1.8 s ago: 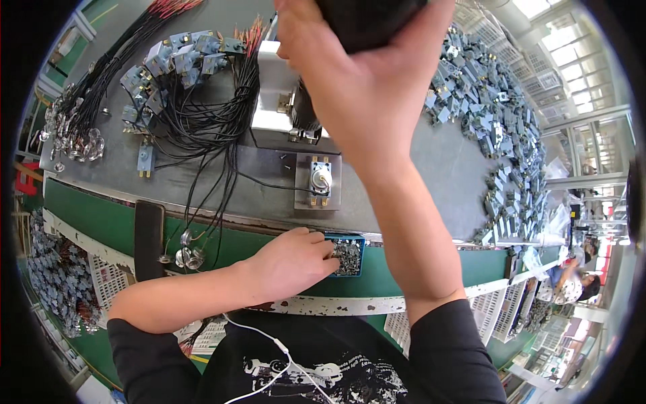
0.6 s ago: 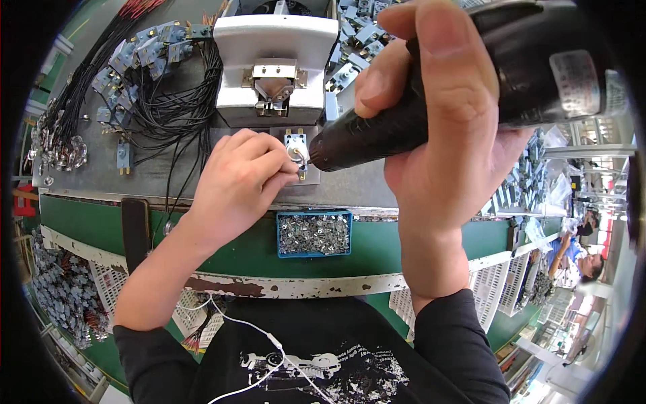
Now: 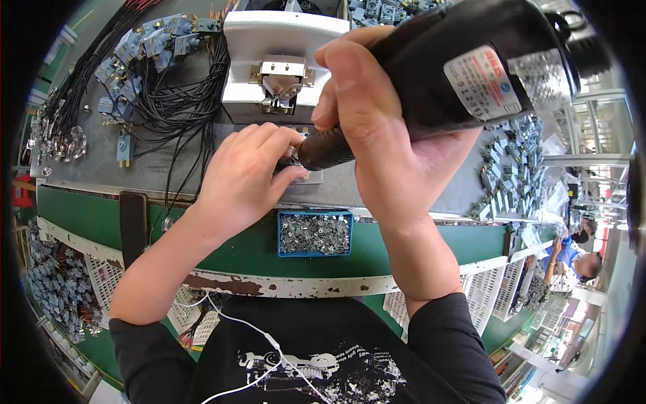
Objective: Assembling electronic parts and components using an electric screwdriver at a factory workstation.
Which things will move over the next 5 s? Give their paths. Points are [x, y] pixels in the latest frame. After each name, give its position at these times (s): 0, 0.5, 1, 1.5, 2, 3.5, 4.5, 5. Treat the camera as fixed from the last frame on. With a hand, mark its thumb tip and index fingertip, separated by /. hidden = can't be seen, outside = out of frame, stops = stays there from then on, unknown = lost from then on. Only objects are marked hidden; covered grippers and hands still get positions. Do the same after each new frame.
black electric screwdriver: [439, 81] [429, 75] [482, 91] [406, 37] stops
blue-grey thermostat housing: [296, 155] [293, 157] [292, 167] [105, 112] stops
blue-grey thermostat housing: hidden hidden hidden hidden [418, 104] [300, 153] stops
black wire with round metal capsule: [291, 155] [279, 163] [267, 172] hidden hidden hidden hidden hidden
black wire with round metal capsule: hidden hidden hidden hidden [262, 274] [314, 240] [322, 216] [331, 214]
left hand: [295, 171]/[292, 144] [298, 172]/[298, 141] [283, 199]/[297, 166] [194, 228]/[200, 220] [253, 217]/[258, 201] [272, 204]/[293, 193] [275, 217]/[276, 206] [267, 212]/[283, 205]
right hand: [330, 65]/[332, 44] [296, 84]/[299, 71] [429, 32]/outside [455, 140]/[491, 108] [421, 115]/[423, 94] [307, 250]/[282, 220] [327, 201]/[311, 192] [326, 237]/[311, 204]

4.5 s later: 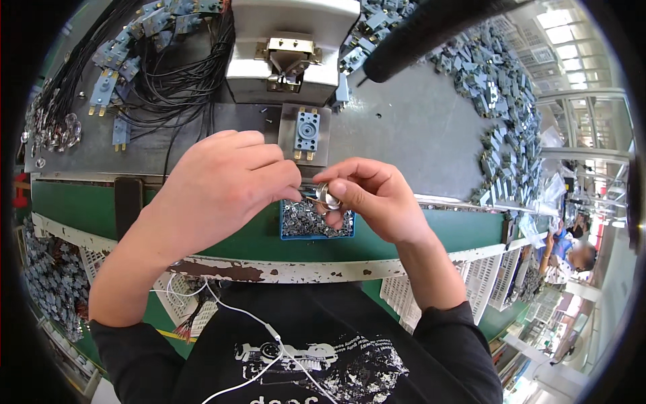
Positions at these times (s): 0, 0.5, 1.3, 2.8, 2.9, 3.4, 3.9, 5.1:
black electric screwdriver: [439, 20] [439, 20] [439, 20] outside outside [431, 28] [414, 21] [453, 42]
black wire with round metal capsule: [329, 196] [339, 194] [301, 191] [308, 139] stops
left hand: [281, 196]/[282, 185] [273, 191]/[290, 183] [277, 217]/[287, 205] [298, 153]/[301, 139] [298, 152]/[301, 138] [293, 149]/[300, 136] [296, 149]/[296, 136] [311, 236]/[313, 233]
right hand: [335, 180]/[317, 172] [334, 217]/[318, 183] [317, 195]/[301, 176] outside outside outside [332, 0]/outside [570, 19]/outside

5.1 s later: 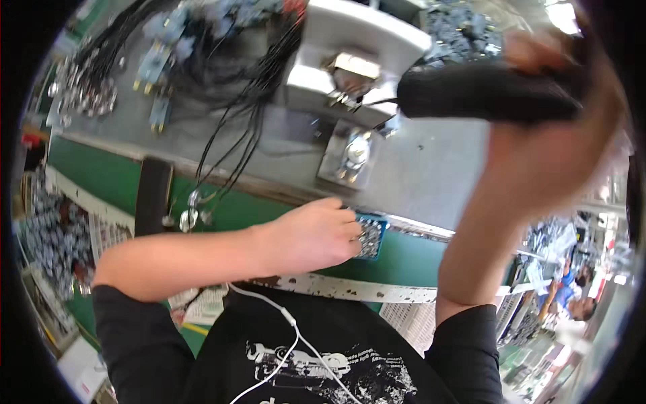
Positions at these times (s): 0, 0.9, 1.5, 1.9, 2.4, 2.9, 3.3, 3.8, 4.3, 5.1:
black electric screwdriver: [510, 91] [542, 122] [516, 57] outside [543, 110] [531, 152] [514, 129] [498, 115] [511, 109] [520, 76]
blue-grey thermostat housing: [354, 155] [354, 155] [357, 152] [359, 155] [359, 152] [356, 156] [356, 161] [356, 161] [354, 172] hidden
black wire with round metal capsule: [356, 153] [356, 153] [359, 157] [361, 158] [360, 154] [357, 155] [356, 161] [355, 168] [353, 176] hidden
left hand: [338, 250]/[341, 248] [340, 166]/[343, 161] [348, 173]/[347, 165] [350, 175]/[349, 167] [348, 172]/[349, 154] [348, 172]/[355, 147] [352, 170]/[363, 140] [351, 170]/[364, 145] [338, 184]/[361, 171] outside

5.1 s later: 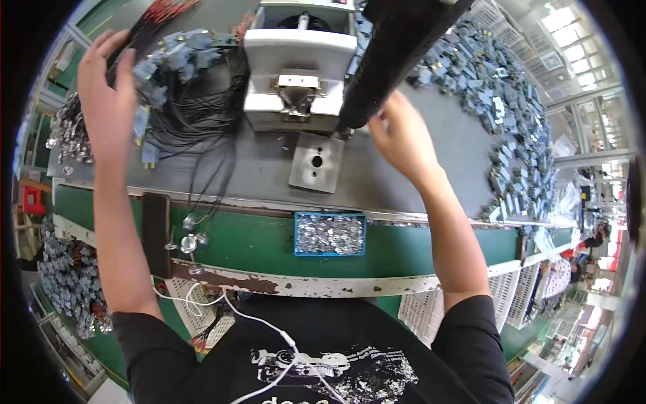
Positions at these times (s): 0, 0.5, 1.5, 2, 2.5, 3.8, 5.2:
blue-grey thermostat housing: hidden [377, 125] [321, 164] [318, 155] [325, 155] [309, 155] [316, 156]
black wire with round metal capsule: hidden hidden [294, 241] [287, 244] [293, 245] [350, 177] [318, 160]
left hand: [134, 53]/[132, 33] [218, 228]/[205, 218] [272, 221]/[275, 210] [264, 221]/[266, 212] [264, 222]/[270, 211] [307, 222]/[309, 209] [303, 172]/[306, 156]
right hand: [378, 110]/[379, 94] [369, 136]/[374, 116] [327, 183]/[324, 154] [313, 173]/[326, 140] [321, 177]/[328, 150] [352, 178]/[343, 152] [482, 97]/[497, 54]

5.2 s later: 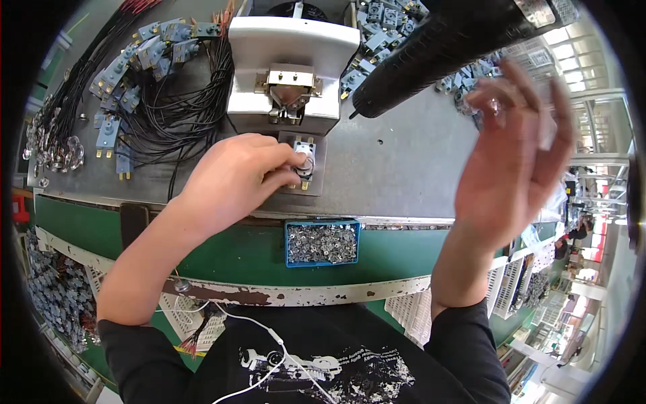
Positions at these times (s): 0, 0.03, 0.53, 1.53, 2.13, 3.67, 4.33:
black electric screwdriver: [454, 38] [454, 38] [499, 45] [437, 41] [400, 34] outside [489, 139]
left hand: [290, 181]/[293, 163] [290, 181]/[293, 164] [293, 180]/[291, 166] [291, 183]/[297, 162] [293, 178]/[293, 162] [314, 256]/[318, 252] [295, 184]/[291, 178]
right hand: [502, 119]/[521, 73] [516, 106]/[541, 65] outside [357, 15]/[358, 7] [291, 33]/[331, 5] outside [522, 69]/[437, 34]

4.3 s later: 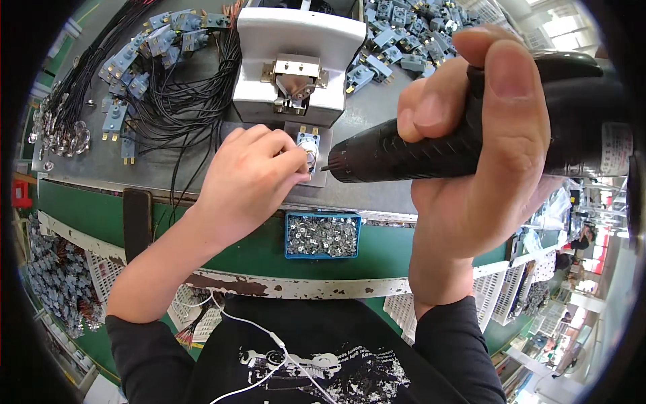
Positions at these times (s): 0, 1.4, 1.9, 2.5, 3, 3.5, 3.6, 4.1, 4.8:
black electric screwdriver: [495, 126] [410, 66] [420, 78] [485, 107] stops
blue-grey thermostat housing: [308, 151] [309, 160] [300, 161] [137, 12] [169, 50] [154, 39] hidden hidden hidden
blue-grey thermostat housing: hidden hidden hidden hidden [444, 112] [427, 120] [421, 124] [365, 169] [306, 152]
black wire with round metal capsule: hidden hidden hidden [184, 228] [184, 228] [184, 228] [184, 228] [208, 234] [249, 244]
left hand: [299, 175]/[295, 169] [308, 172]/[311, 139] [303, 175]/[312, 146] [135, 25]/[129, 2] [162, 78]/[156, 43] [153, 65]/[157, 37] [106, 48]/[106, 22] [206, 223]/[204, 206] [249, 205]/[272, 192]
right hand: [526, 55]/[443, 23] [303, 77]/[308, 60] [357, 83]/[360, 29] [468, 66]/[488, 52] [431, 110]/[440, 98] [425, 134]/[432, 117] [429, 149]/[435, 127] [366, 191]/[394, 139] [306, 177]/[291, 147]

